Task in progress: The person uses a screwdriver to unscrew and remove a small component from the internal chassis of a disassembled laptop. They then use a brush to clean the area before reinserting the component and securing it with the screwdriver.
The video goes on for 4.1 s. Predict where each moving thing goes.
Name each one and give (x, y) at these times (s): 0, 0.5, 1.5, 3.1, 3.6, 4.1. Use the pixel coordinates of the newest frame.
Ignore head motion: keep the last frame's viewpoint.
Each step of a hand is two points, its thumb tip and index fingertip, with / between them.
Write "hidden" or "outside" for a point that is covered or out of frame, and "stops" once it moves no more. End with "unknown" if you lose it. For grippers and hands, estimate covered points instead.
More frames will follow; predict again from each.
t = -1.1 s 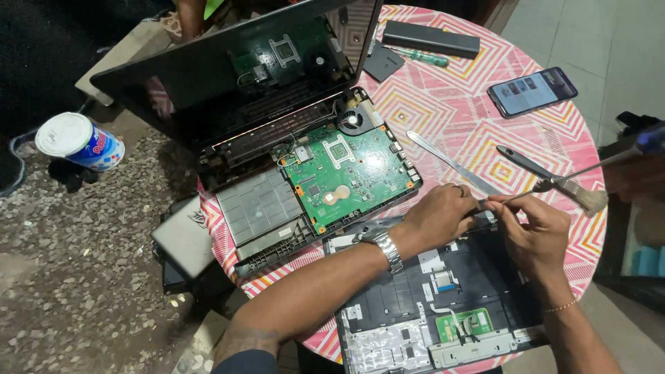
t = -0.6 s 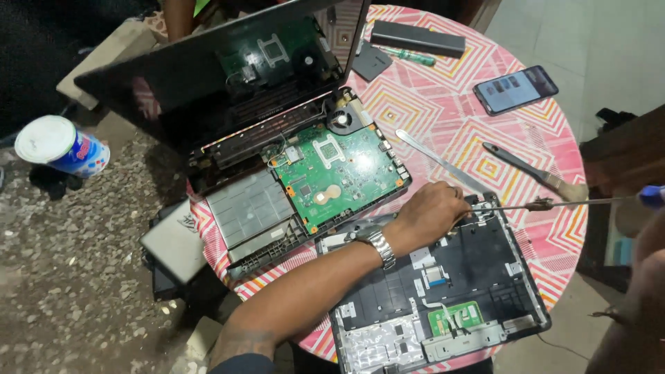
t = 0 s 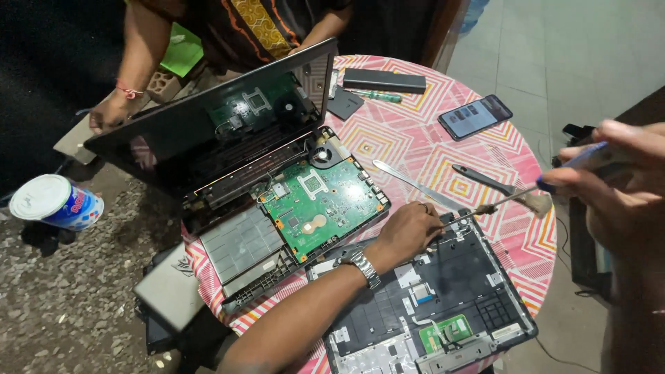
long screwdriver with blue handle: (523, 192) (524, 173) (532, 175) hidden hidden (540, 200)
left hand: (446, 234)/(444, 229) (444, 234)/(443, 230) (441, 236)/(441, 227) (428, 238)/(433, 237) (429, 236)/(432, 238) (427, 237)/(429, 241)
right hand: (556, 175)/(574, 168) (566, 140)/(592, 100) (554, 153)/(580, 114) unknown

